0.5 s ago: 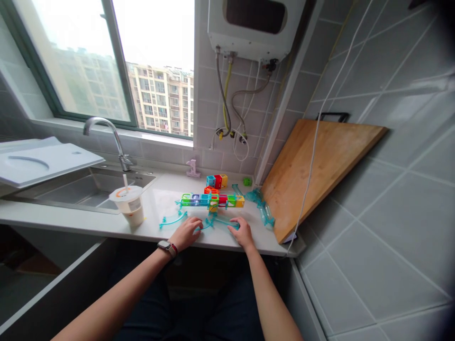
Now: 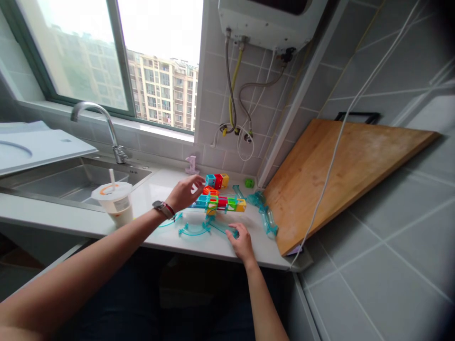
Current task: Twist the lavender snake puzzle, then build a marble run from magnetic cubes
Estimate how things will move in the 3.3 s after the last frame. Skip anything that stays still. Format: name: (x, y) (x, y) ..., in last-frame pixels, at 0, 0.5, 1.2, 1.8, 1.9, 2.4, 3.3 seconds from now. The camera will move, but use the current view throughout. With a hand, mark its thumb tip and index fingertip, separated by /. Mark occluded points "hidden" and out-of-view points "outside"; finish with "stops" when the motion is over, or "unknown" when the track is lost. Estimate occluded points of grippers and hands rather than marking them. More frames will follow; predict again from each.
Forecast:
yellow magnetic cube: (225, 181) (225, 181) (225, 181) (224, 186) (225, 187) (229, 187) (236, 184)
left hand: (204, 188)/(205, 186) (220, 176)/(219, 171) (219, 179)/(221, 173) (220, 189)/(221, 181) (222, 191)/(221, 182) (222, 192)/(222, 182) (223, 192)/(224, 185)
right hand: (228, 233)/(228, 228) (230, 231)/(229, 228) (247, 208)/(245, 207) (225, 187)/(225, 179) (226, 187)/(225, 181) (231, 187)/(232, 182) (235, 185)/(238, 180)

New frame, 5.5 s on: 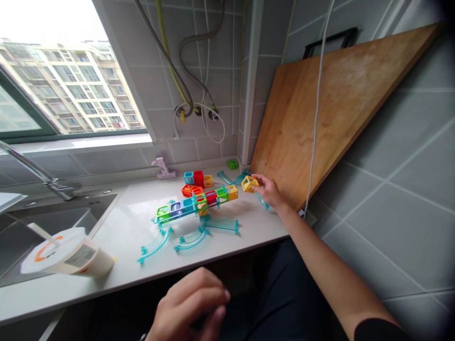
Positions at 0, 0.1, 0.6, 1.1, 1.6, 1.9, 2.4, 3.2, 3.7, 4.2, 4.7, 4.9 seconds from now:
yellow magnetic cube: (249, 184) (246, 182) (245, 187) (242, 191) (240, 192) (238, 189) stops
left hand: (216, 312)/(224, 302) (222, 270)/(230, 271) (220, 245)/(222, 247) (220, 244)/(222, 247) (214, 240)/(216, 241) (195, 208)/(195, 197) (193, 206)/(191, 205) (208, 197)/(207, 185) (229, 198)/(228, 187) stops
right hand: (251, 187)/(251, 177) (247, 184)/(245, 172) (248, 190)/(243, 179) (244, 193)/(238, 182) (243, 193)/(237, 182) (242, 191)/(237, 180) (241, 189)/(237, 178) (238, 189)/(240, 179) (239, 187)/(241, 177) (216, 207)/(219, 212) (212, 200)/(214, 211) (212, 201)/(216, 209)

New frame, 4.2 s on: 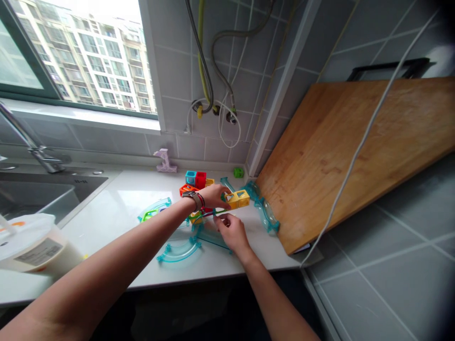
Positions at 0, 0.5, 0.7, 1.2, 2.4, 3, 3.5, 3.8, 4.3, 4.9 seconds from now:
long straight teal track: (214, 240) (214, 240) (214, 240) (214, 240) (215, 237) (215, 238) (207, 218) (206, 222) (217, 234) (239, 227)
curved teal track: (180, 252) (180, 252) (180, 252) (180, 252) (180, 252) (180, 252) (173, 235) (169, 244) (180, 257) (223, 239)
short teal track: (205, 217) (205, 218) (205, 219) (213, 224) (248, 229) stops
right hand: (216, 218)/(217, 223) (212, 209)/(212, 221) (213, 210)/(215, 219) (226, 220)/(226, 226) (227, 245)/(225, 235) (229, 232)/(222, 226) (221, 217)/(216, 215) (218, 221)/(214, 221) (225, 227)/(226, 221) (239, 230)/(238, 227)

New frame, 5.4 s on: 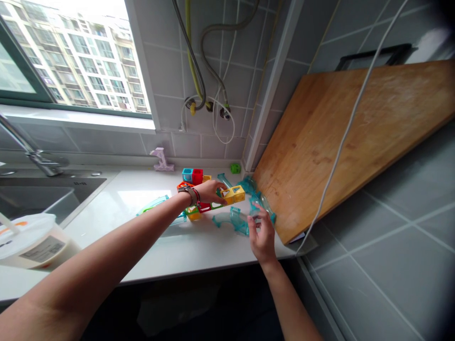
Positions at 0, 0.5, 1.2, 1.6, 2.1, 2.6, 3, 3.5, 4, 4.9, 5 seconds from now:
long straight teal track: (252, 217) (253, 215) (244, 216) (244, 212) (210, 220) (204, 213) stops
curved teal track: (226, 222) (236, 245) stops
left hand: (227, 204)/(227, 192) (227, 205)/(227, 193) (228, 203)/(226, 192) (227, 203)/(226, 191) (227, 202)/(226, 190) (227, 200)/(226, 191) (229, 199)/(226, 191) (226, 193)/(225, 192) stops
right hand: (250, 219)/(249, 217) (258, 209)/(258, 206) (246, 215)/(248, 212) (250, 211)/(249, 210) (214, 218)/(218, 220) (209, 210)/(213, 211) (209, 210)/(212, 211) (207, 209)/(209, 210) (206, 212)/(208, 211) (206, 208)/(213, 203) (206, 207)/(213, 202)

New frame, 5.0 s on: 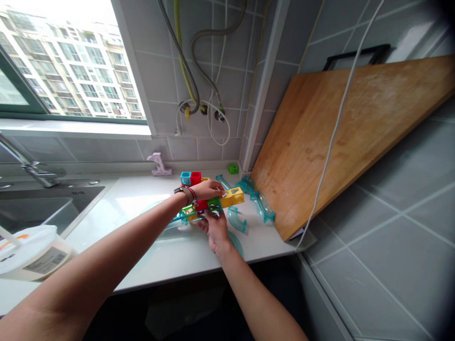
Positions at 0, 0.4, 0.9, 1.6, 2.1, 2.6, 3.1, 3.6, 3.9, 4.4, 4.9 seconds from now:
row of multicolored magnetic cubes: (201, 206) (201, 205) (200, 203) (198, 204) (198, 204) (200, 203) (201, 202) (203, 201) (209, 199) stops
long straight teal track: (203, 214) (203, 214) (203, 212) (202, 213) (202, 213) (203, 213) (204, 212) (206, 211) (212, 211) stops
straight clear teal track: hidden hidden (168, 224) (168, 216) (185, 202) (186, 197) (187, 196) (187, 196) (187, 195) (189, 199) (192, 199)
left hand: (225, 194)/(223, 195) (226, 193)/(223, 194) (216, 184)/(215, 180) (189, 219)/(190, 197) (186, 203)/(188, 199) (188, 201)/(189, 197) (187, 200)/(188, 196) (187, 199)/(188, 197) (187, 199)/(188, 196) (193, 209)/(190, 198) (191, 206)/(188, 202)

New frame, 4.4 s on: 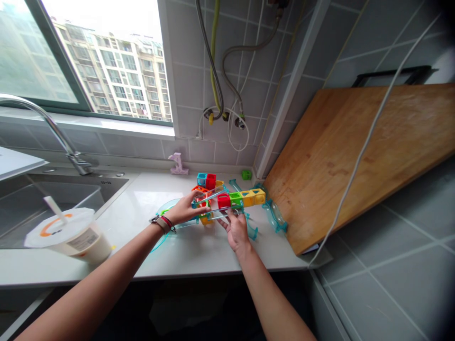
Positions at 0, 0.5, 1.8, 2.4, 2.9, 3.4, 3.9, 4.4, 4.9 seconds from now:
yellow magnetic cube: (259, 196) (258, 193) (260, 201) (259, 202) (253, 203) stops
row of multicolored magnetic cubes: (224, 201) (222, 203) (224, 205) (224, 206) (216, 209) stops
long straight teal track: (225, 213) (225, 214) (227, 217) (226, 218) (219, 220) stops
straight clear teal track: (206, 199) (209, 199) (200, 191) (183, 196) stops
left hand: (209, 209)/(206, 198) (207, 206)/(204, 202) (198, 195)/(196, 192) (187, 198)/(181, 192) (209, 223)/(212, 203) (211, 212)/(215, 203) (221, 208)/(224, 201) (220, 202)/(222, 200) unknown

